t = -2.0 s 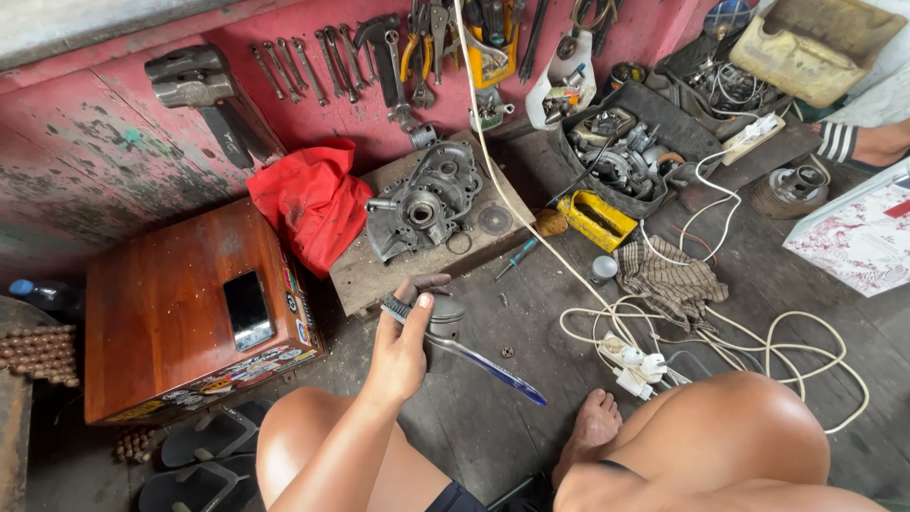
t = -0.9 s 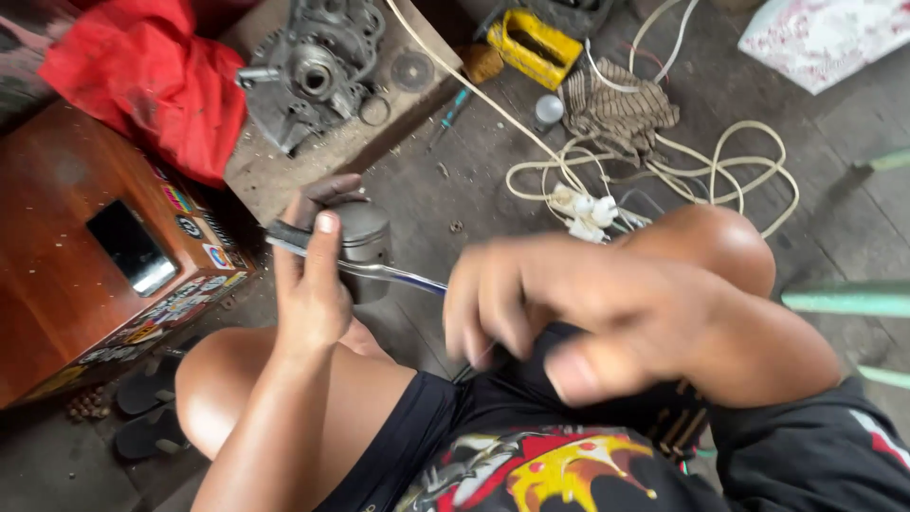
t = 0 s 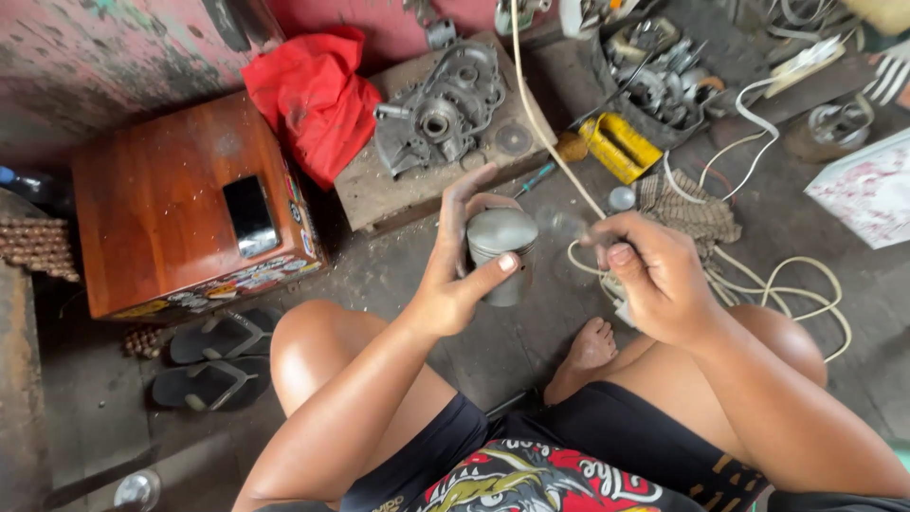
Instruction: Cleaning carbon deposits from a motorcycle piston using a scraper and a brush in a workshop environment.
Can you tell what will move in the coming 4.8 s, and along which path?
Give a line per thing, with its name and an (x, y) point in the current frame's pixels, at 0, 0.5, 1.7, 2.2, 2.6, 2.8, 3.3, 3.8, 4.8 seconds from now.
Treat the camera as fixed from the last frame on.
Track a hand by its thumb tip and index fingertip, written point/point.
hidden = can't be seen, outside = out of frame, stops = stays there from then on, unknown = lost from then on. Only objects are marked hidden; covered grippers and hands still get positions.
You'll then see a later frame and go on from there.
gray metal piston: (502, 255) (558, 153) (571, 180) (567, 182) (576, 206) (575, 199) (579, 203) (573, 233) (475, 236)
blue-handled toothbrush: (604, 239) (625, 201) (642, 223) (646, 213) (645, 223) (617, 257) (663, 235) (650, 254) (563, 240)
left hand: (515, 248)/(493, 160) (528, 130)/(557, 77) (538, 136)/(571, 106) (527, 145)/(564, 88) (556, 151)/(608, 114) (552, 150)/(602, 100) (560, 153)/(597, 98) (564, 190)/(589, 133) (455, 205)/(480, 186)
right hand: (614, 242)/(592, 240) (639, 206)/(627, 199) (647, 232)/(645, 216) (651, 231)/(645, 215) (656, 246)/(649, 221) (645, 263)/(637, 239) (666, 234)/(658, 218) (660, 256)/(653, 241) (563, 252)/(569, 248)

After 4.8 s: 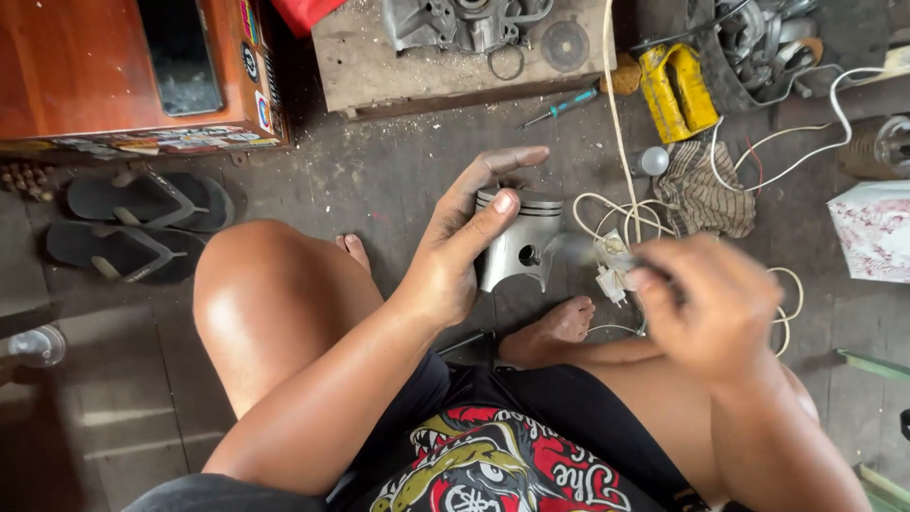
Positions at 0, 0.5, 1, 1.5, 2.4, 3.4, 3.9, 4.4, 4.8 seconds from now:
gray metal piston: (520, 242) (556, 225) (557, 248) (557, 244) (568, 246) (562, 278) stops
blue-handled toothbrush: (626, 260) (618, 285) (639, 273) (651, 273) (648, 269) (659, 261) (614, 290) (652, 251) (616, 294)
left hand: (509, 195)/(544, 157) (547, 181)/(569, 143) (546, 200)/(586, 178) (544, 217)/(579, 168) (567, 233)/(598, 177) (550, 228)/(596, 228) (563, 236)/(599, 234) stops
right hand: (623, 283)/(626, 269) (630, 284)/(634, 270) (648, 291)/(641, 275) (658, 285)/(649, 267) (669, 270)/(649, 249) (668, 264)/(664, 248) (629, 285)/(637, 264) (650, 257)/(652, 255) (623, 288)/(625, 269)

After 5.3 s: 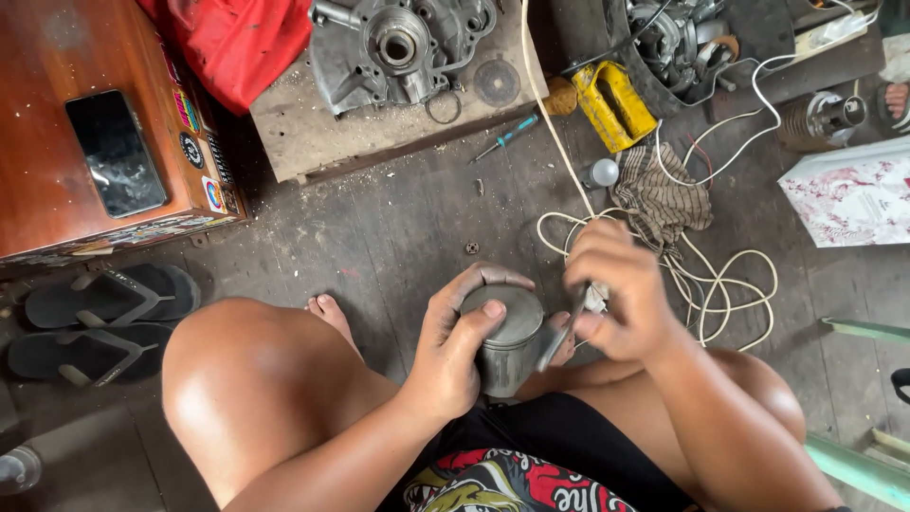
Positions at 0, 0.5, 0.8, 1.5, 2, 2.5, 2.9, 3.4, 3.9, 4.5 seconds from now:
blue-handled toothbrush: (574, 313) (580, 290) (576, 292) (577, 273) (577, 296) (575, 309) (584, 264) (588, 272) (574, 293) (572, 302)
left hand: (497, 299)/(533, 282) (499, 294)/(533, 274) (494, 291)/(526, 271) (489, 290)/(521, 266) (499, 299)/(525, 275) (493, 296)/(523, 271) (488, 292)/(521, 272) (483, 284)/(523, 272) (487, 302)/(508, 251) (490, 294)/(534, 269)
right hand: (580, 312)/(580, 292) (578, 295)/(584, 277) (577, 298)/(580, 282) (576, 284)/(576, 274) (571, 309)/(578, 287) (571, 310)/(578, 292) (580, 281)/(589, 266) (583, 283)/(585, 269) (573, 287)/(576, 276) (575, 299)/(570, 292)

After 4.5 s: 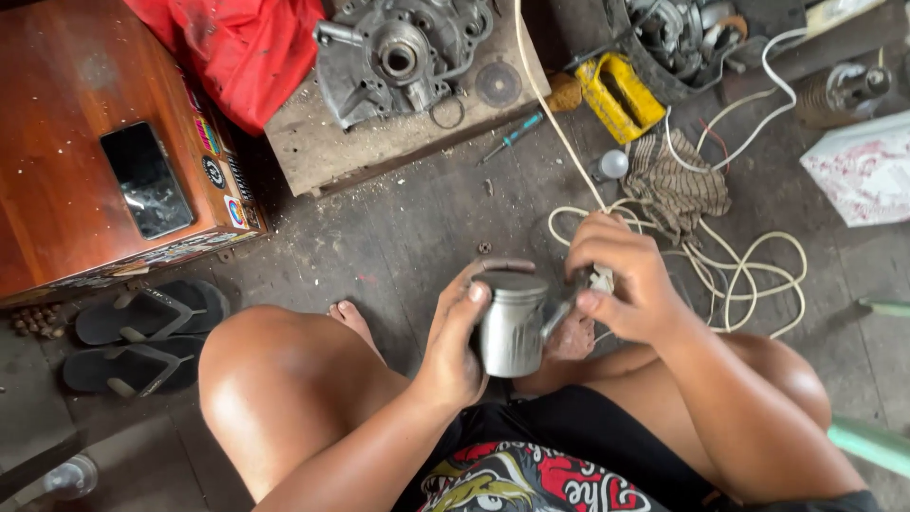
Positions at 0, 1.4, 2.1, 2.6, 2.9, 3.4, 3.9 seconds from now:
gray metal piston: (512, 323) (523, 302) (513, 301) (517, 301) (513, 302) (510, 301) (527, 313)
blue-handled toothbrush: (574, 296) (588, 306) (609, 266) (613, 266) (611, 266) (613, 261) (607, 291)
left hand: (490, 290)/(534, 265) (564, 341)/(531, 254) (560, 334)/(522, 254) (565, 339)/(528, 255) (564, 337)/(525, 255) (548, 324)/(506, 248) (556, 337)/(529, 267)
right hand: (576, 292)/(574, 287) (581, 321)/(597, 289) (593, 285)/(611, 266) (598, 292)/(613, 267) (596, 282)/(608, 264) (596, 282)/(616, 268) (603, 316)/(616, 283)

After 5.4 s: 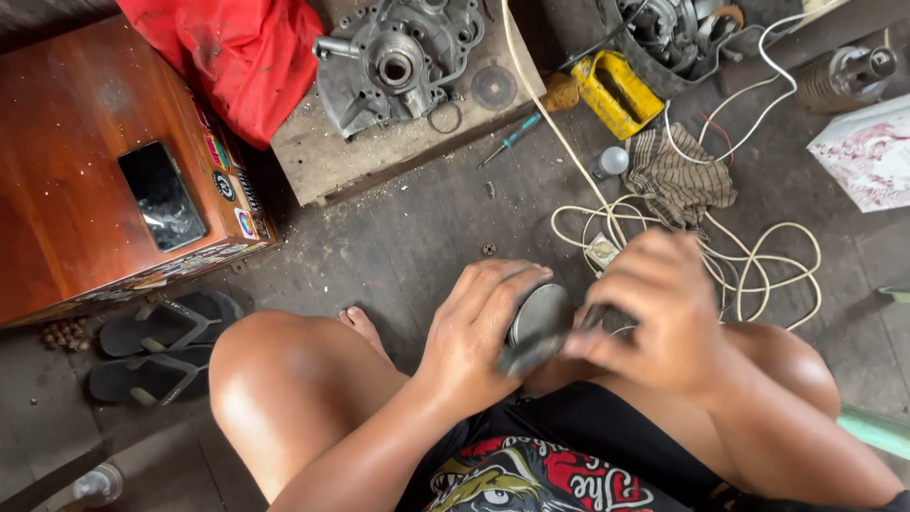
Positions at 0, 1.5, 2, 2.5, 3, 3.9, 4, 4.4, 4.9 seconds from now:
gray metal piston: (539, 319) (543, 321) (536, 314) (534, 317) (534, 316) (533, 315) (534, 313) (518, 307) (518, 315)
blue-handled toothbrush: (580, 327) (616, 269) (599, 306) (576, 342) (602, 300) (579, 336) (613, 278) (596, 313) (607, 291)
left hand: (561, 330)/(546, 275) (550, 323)/(548, 274) (560, 333)/(541, 267) (562, 328)/(539, 268) (551, 332)/(538, 268) (556, 334)/(538, 267) (536, 336)/(538, 266) (558, 333)/(522, 261) (556, 338)/(527, 268)
right hand: (575, 331)/(601, 300) (601, 294)/(628, 276) (586, 327)/(612, 295) (575, 342)/(602, 307) (590, 313)/(617, 288) (576, 343)/(601, 307) (593, 311)/(615, 286) (591, 324)/(614, 295) (592, 310)/(613, 279)

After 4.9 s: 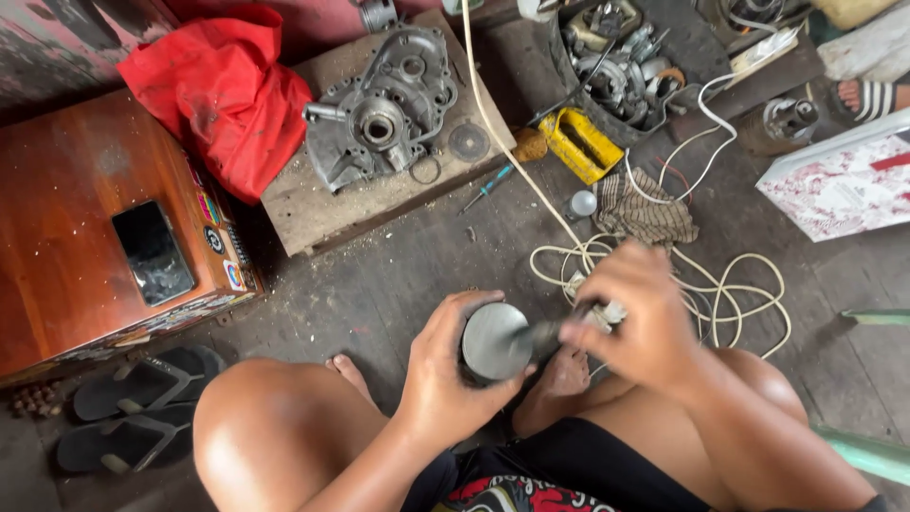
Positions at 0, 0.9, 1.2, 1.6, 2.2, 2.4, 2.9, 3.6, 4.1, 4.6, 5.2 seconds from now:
gray metal piston: (495, 343) (506, 341) (514, 345) (517, 346) (502, 340) (498, 339) (494, 337) (490, 335) (474, 342) stops
blue-handled toothbrush: (576, 317) (554, 353) (570, 333) (568, 336) (555, 363) (564, 340) (587, 310) (578, 322) (555, 317) (534, 319) (519, 361)
left hand: (532, 363)/(500, 298) (534, 366)/(508, 301) (539, 364)/(518, 304) (533, 361)/(518, 305) (536, 370)/(507, 298) (530, 362)/(502, 296) (528, 364)/(500, 294) (521, 371)/(502, 289) (457, 313)/(487, 291) (458, 313)/(479, 293) (467, 321)/(489, 296)
right hand: (563, 334)/(581, 307) (550, 361)/(574, 332) (553, 361)/(573, 334) (553, 349)/(583, 324) (550, 366)/(572, 343) (557, 349)/(588, 321) (577, 330)/(600, 301) (567, 346)/(587, 314) (541, 333)/(561, 312) (523, 334)/(542, 304) (517, 360)/(544, 322)

